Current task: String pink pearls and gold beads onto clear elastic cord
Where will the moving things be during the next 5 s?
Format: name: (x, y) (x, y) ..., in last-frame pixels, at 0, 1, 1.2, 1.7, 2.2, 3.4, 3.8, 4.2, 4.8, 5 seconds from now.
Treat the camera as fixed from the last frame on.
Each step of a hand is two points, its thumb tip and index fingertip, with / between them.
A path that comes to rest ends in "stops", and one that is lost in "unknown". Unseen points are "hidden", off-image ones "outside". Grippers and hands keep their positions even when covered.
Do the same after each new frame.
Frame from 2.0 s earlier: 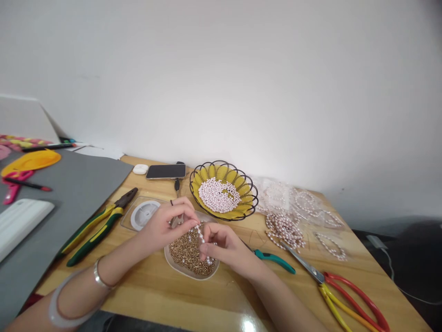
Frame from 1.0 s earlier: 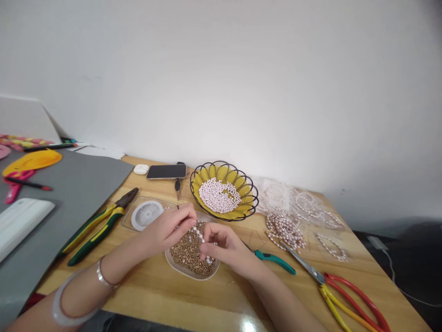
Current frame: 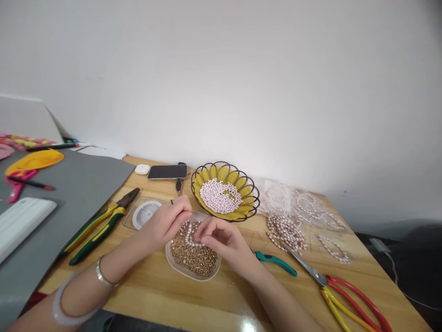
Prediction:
pink pearl and gold bead strand on clear cord: (191, 241) (206, 241) (205, 240) (207, 259) (216, 256) (206, 247) (200, 247) (210, 236) (208, 237) (209, 243)
left hand: (188, 211)/(187, 222) (206, 241)/(201, 239) (208, 244)/(201, 243) (210, 242)/(204, 247) (219, 254)/(217, 246) (216, 247)/(215, 249) (218, 247)/(206, 252) (219, 250)/(210, 248) (219, 252)/(208, 250) (218, 249)/(211, 252)
right hand: (202, 238)/(208, 244) (204, 231)/(207, 237) (206, 231)/(209, 238) (208, 228)/(214, 234) (213, 222)/(216, 229) (214, 217)/(218, 225) (215, 221)/(217, 229) (222, 215)/(223, 223) stops

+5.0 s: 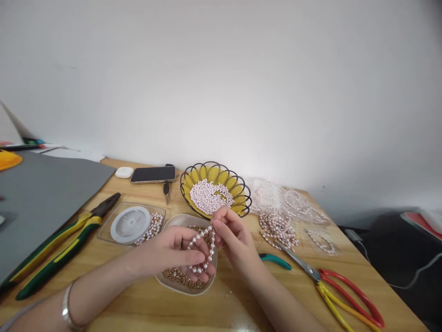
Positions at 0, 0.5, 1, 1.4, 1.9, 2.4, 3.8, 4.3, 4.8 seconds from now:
pink pearl and gold bead strand on clear cord: (202, 251) (202, 243) (202, 244) (208, 247) (210, 248) (210, 246) (194, 275) (193, 268) (190, 266)
left hand: (213, 256)/(205, 261) (210, 254)/(205, 250) (209, 256)/(203, 242) (206, 250)/(214, 229) (205, 258)/(218, 231) (209, 254)/(216, 231) (210, 243)/(206, 262) (202, 238)/(201, 258) (202, 237)/(201, 263)
right hand: (215, 220)/(215, 229) (220, 217)/(221, 227) (217, 218)/(219, 229) (221, 213)/(224, 225) (223, 212)/(228, 226) (223, 213)/(227, 228) (203, 233)/(206, 242) stops

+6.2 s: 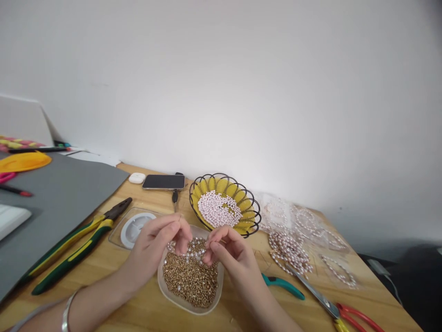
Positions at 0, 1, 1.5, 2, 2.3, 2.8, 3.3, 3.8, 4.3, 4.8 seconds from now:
pink pearl and gold bead strand on clear cord: (189, 255) (200, 260) (201, 262) (198, 265) (195, 260) (200, 256) (205, 255) (206, 255) (211, 264) (204, 256)
left hand: (181, 220)/(187, 244) (204, 255)/(202, 279) (204, 244)/(202, 261) (201, 236)/(199, 257) (197, 227)/(205, 222) (194, 240)/(200, 257) (194, 252)/(200, 268) (199, 249)/(201, 263) (204, 262)/(205, 279) (196, 245)/(207, 259)
right hand: (212, 241)/(212, 246) (209, 247)/(208, 255) (216, 243)/(214, 251) (214, 242)/(214, 248) (215, 240)/(214, 245) (214, 243)/(213, 248) (214, 245)/(213, 250) (214, 245)/(214, 253) (214, 246)/(213, 251) (216, 243)/(215, 247)

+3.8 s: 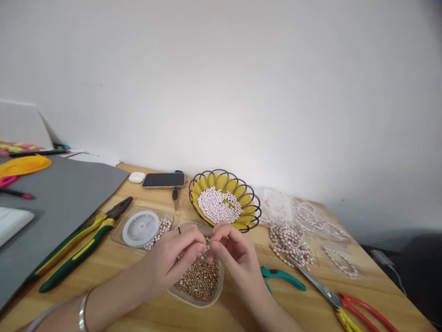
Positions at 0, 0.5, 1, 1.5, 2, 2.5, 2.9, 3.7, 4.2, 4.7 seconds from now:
pink pearl and gold bead strand on clear cord: (205, 251) (210, 259) (204, 252) (199, 250) (202, 257) (202, 248) (191, 250) (181, 244) stops
left hand: (199, 245)/(201, 258) (204, 257)/(205, 274) (196, 241)/(207, 254) (191, 237)/(201, 249) (206, 246)/(198, 265) (199, 242)/(193, 257) (195, 232)/(187, 248) (195, 232)/(188, 250) stops
right hand: (213, 241)/(214, 248) (213, 242)/(212, 246) (215, 239)/(215, 243) (210, 240)/(211, 246) (210, 241)/(212, 248) (213, 236)/(211, 243) (217, 231)/(214, 242) (208, 242)/(223, 264) (207, 239)/(209, 265) (212, 237)/(207, 260)

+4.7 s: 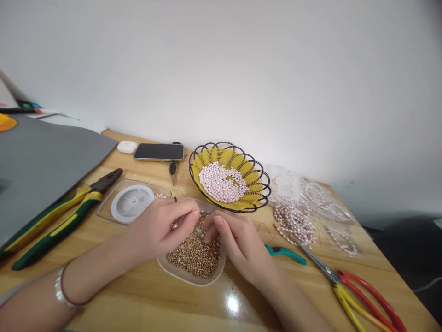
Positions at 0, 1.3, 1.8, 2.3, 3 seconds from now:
right hand: (214, 217)/(207, 240) (206, 225)/(193, 227) (202, 227)/(196, 233) (204, 227)/(200, 234) (199, 223)/(197, 230)

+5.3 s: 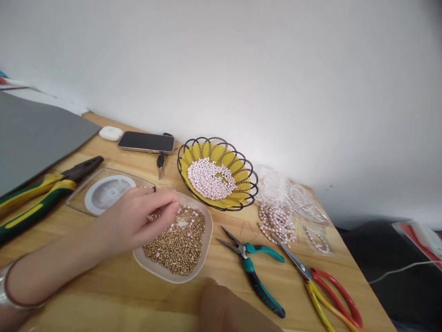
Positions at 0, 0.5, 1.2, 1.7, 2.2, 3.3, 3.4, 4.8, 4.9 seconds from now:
pink pearl and gold bead strand on clear cord: (158, 214) (154, 217) (159, 225) (173, 210) (169, 209) (170, 209) (170, 209) (187, 232) (184, 233)
left hand: (173, 204)/(170, 219) (172, 203)/(166, 217) (175, 213)/(171, 229) (178, 234)/(175, 249) (182, 233)/(177, 252) (183, 232)/(178, 248) (183, 233)/(178, 249) (193, 219)/(187, 234) (191, 220)/(185, 233)

